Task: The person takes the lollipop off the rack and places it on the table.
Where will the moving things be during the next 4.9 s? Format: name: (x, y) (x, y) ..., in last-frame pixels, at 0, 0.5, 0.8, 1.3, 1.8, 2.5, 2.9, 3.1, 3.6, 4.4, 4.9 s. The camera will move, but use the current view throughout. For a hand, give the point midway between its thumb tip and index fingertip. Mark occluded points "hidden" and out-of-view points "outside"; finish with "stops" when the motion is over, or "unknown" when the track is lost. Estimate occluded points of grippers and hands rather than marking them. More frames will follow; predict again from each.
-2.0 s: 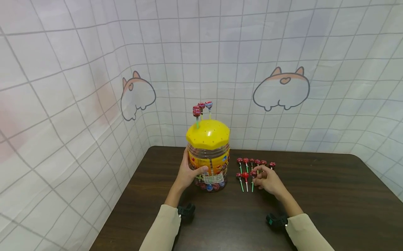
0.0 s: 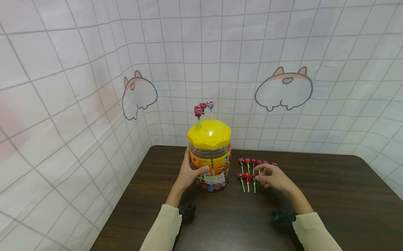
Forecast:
red lollipop with green stick: (198, 114) (198, 114) (198, 114) (198, 114) (199, 109) (222, 118) (234, 127) (239, 132) (250, 143) (260, 163) (262, 173)
right hand: (252, 171) (241, 143) (217, 127) (200, 116) (200, 110) (220, 119) (231, 127) (237, 132) (247, 143) (257, 161) (258, 171)

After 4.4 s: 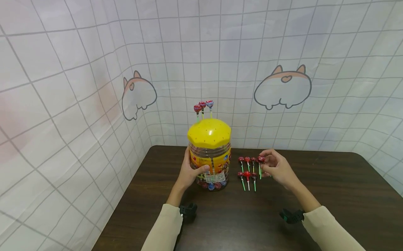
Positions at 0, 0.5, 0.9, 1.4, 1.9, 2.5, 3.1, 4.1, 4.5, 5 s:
red lollipop with green stick: (260, 161) (262, 171) (262, 175) stops
right hand: (257, 159) (258, 170) (258, 173) (257, 175) (258, 176) (258, 177) (259, 175) (222, 114) (212, 107) (210, 100)

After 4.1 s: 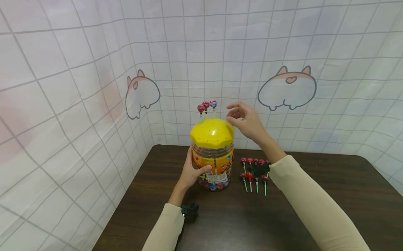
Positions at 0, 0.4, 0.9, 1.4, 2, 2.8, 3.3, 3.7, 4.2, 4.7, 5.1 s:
blue lollipop with yellow stick: (213, 105) (214, 105) (215, 98) (222, 102) (234, 116) (252, 136) (264, 152) (270, 160) (273, 168) (274, 176) (274, 178)
right hand: (225, 114) (216, 107) (214, 100) (221, 104) (232, 118) (250, 137) (261, 150) (265, 158) (269, 167) (270, 174) (270, 176)

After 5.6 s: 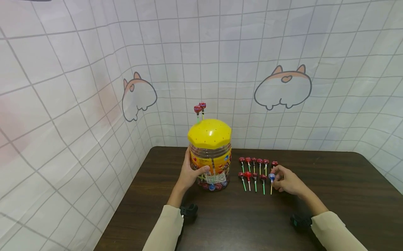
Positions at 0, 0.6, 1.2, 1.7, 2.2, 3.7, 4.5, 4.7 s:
red lollipop with green stick: (198, 110) (198, 110) (198, 110) (198, 110) (198, 110) (200, 103) (230, 126) (238, 132)
right hand: (268, 177) (270, 178) (265, 178) (261, 161) (230, 123) (199, 105) (227, 127) (234, 133)

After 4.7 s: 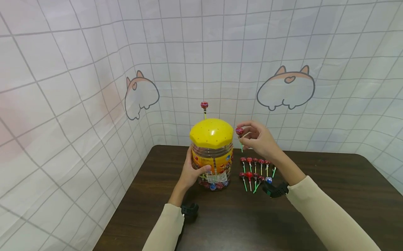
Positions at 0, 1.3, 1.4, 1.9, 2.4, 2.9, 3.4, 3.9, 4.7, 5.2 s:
red lollipop with green stick: (240, 132) (275, 166) (276, 167) (278, 174) (277, 179) stops
right hand: (236, 133) (270, 164) (271, 165) (273, 172) (271, 177) (272, 179) (273, 180) (273, 178) (233, 131) (213, 112)

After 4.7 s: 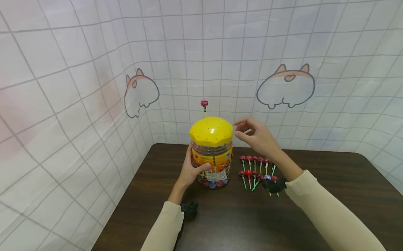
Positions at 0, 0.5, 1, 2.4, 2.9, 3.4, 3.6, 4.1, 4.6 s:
red lollipop with yellow stick: (205, 105) (205, 105) (204, 105) (237, 111) (257, 130) (270, 146) (273, 150) (278, 158) (281, 164)
right hand: (233, 129) (213, 111) (204, 107) (234, 111) (252, 129) (265, 144) (268, 149) (273, 157) (277, 163)

